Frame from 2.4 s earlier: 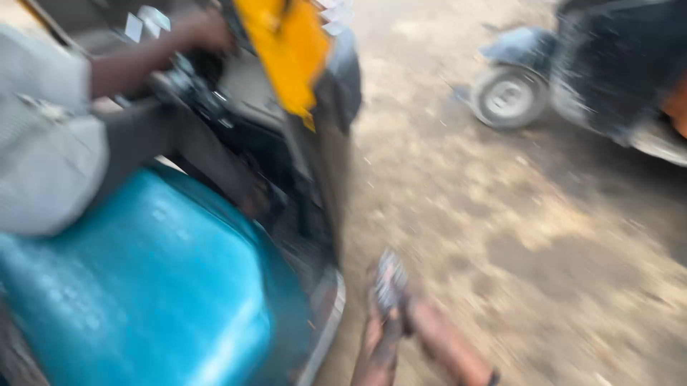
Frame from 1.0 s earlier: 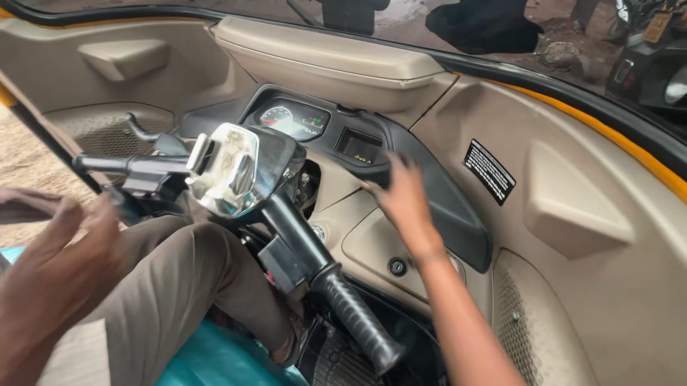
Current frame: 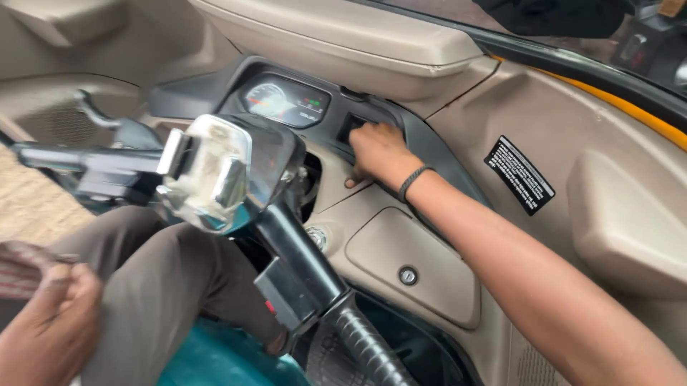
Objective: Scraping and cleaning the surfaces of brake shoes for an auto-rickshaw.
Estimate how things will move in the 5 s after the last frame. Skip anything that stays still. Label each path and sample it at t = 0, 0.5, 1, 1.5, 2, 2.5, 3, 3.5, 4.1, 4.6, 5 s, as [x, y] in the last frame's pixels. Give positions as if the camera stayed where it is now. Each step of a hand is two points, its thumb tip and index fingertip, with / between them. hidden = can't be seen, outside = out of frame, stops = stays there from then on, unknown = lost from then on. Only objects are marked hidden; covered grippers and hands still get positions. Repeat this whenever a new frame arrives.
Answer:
left hand: [55, 283]/[51, 272] [107, 292]/[94, 271] [135, 306]/[120, 288] outside/[88, 321] [216, 228]/[248, 208] [228, 252]/[233, 256] unknown
right hand: [355, 192]/[367, 161] [340, 194]/[360, 161] [344, 178]/[362, 157] [303, 150]/[290, 136] [304, 150]/[303, 137] [373, 33]/[375, 57] unknown

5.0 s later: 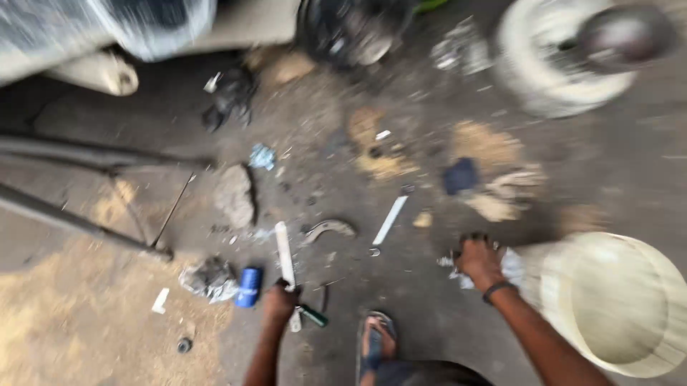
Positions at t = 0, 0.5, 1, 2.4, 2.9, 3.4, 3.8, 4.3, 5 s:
curved metal brake shoe: [330, 226] [365, 168] [373, 176] [373, 173] [383, 176] stops
long flat metal blade: [287, 268] [327, 177] [344, 114] [349, 116] [344, 109] [342, 109] [347, 110] [350, 110] [355, 117]
stained grey-white rag: [480, 268] [456, 114] stops
left hand: [294, 286]/[283, 283] [324, 218]/[312, 216] [354, 171]/[352, 169] [367, 168]/[365, 171] [362, 159]/[362, 162] [367, 160]/[368, 166] [374, 165]/[373, 167] [375, 169]/[371, 169] [370, 172]/[366, 169]
right hand: [449, 247]/[452, 242] [377, 167]/[378, 156] [372, 177]/[368, 163] [384, 169]/[378, 162] [378, 158]/[381, 168] [376, 160]/[382, 170] [380, 159]/[381, 173] [375, 159]/[381, 170] [378, 161]/[387, 175]

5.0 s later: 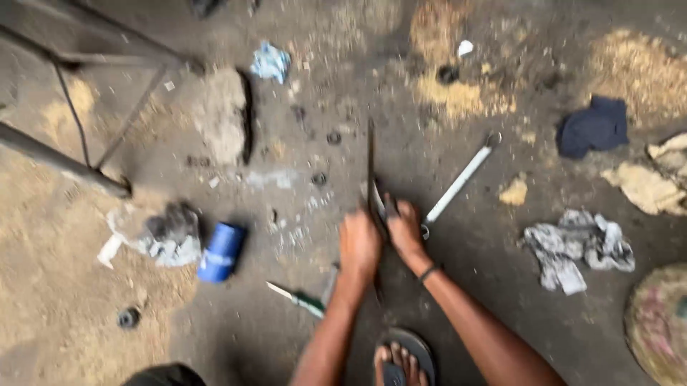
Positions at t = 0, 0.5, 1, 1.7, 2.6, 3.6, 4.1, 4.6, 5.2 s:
long flat metal blade: [371, 206] [373, 220] [368, 208] [372, 208] [367, 211] [365, 203] [361, 203] stops
left hand: [365, 220]/[362, 208] [369, 225]/[366, 208] [365, 218]/[365, 213] [364, 218]/[367, 205] [363, 216]/[363, 209] [355, 219]/[355, 197] [355, 210]/[357, 208] [355, 200]/[357, 196] [355, 205]/[357, 207]

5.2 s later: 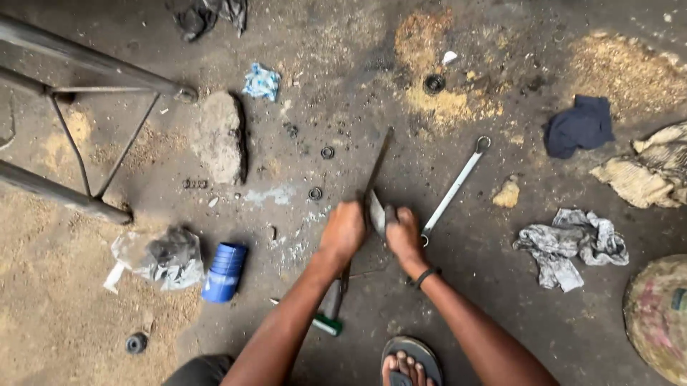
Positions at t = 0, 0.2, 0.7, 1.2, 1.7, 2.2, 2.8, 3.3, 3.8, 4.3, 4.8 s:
curved metal brake shoe: [377, 216] [377, 204] [379, 209] [378, 212] [378, 210] [382, 205] [384, 208] [383, 205] [380, 208] [387, 203] [381, 214]
long flat metal blade: [362, 209] [373, 220] [341, 203] [358, 203] [360, 205] [364, 203] [365, 208] [370, 219] [360, 204] [372, 225] [363, 208]
left hand: [355, 216]/[357, 218] [364, 225]/[368, 213] [340, 210]/[336, 192] [362, 196]/[353, 205] [360, 211]/[355, 204] [367, 216]/[358, 198] [368, 217]/[360, 198] [365, 228]/[361, 210] [357, 211]/[352, 202] [366, 232]/[366, 207] [364, 219]/[359, 207]
right hand: [389, 206]/[393, 222] [389, 199]/[394, 214] [393, 202]/[397, 218] [392, 201]/[396, 216] [390, 200]/[394, 217] [396, 201]/[400, 215] [397, 202]/[398, 220] [397, 199]/[399, 212] [397, 204]/[402, 218] [402, 200]/[398, 210] [398, 205]/[397, 221]

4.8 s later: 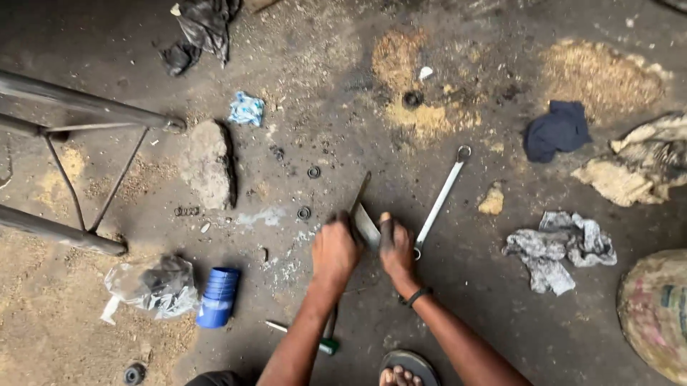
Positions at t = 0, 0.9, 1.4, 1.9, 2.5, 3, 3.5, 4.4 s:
curved metal brake shoe: [368, 227] [380, 221] [377, 221] [376, 220] [378, 215] stops
long flat metal blade: [348, 223] [326, 251] [346, 226] [351, 212] [357, 212] [367, 226] [352, 225] [358, 230]
left hand: [349, 234]/[344, 222] [350, 220]/[345, 204] [352, 224]/[340, 206] [353, 210]/[348, 202] [360, 210]/[349, 200] [382, 227]/[357, 219] [365, 215]/[352, 208] [370, 218]/[360, 209]
right hand: [384, 217]/[385, 233] [384, 238]/[396, 215] [384, 243]/[394, 217] [379, 242]/[391, 218] [387, 232]/[388, 226] [398, 229]/[394, 228] [393, 232]/[391, 228] [390, 225]/[389, 231]

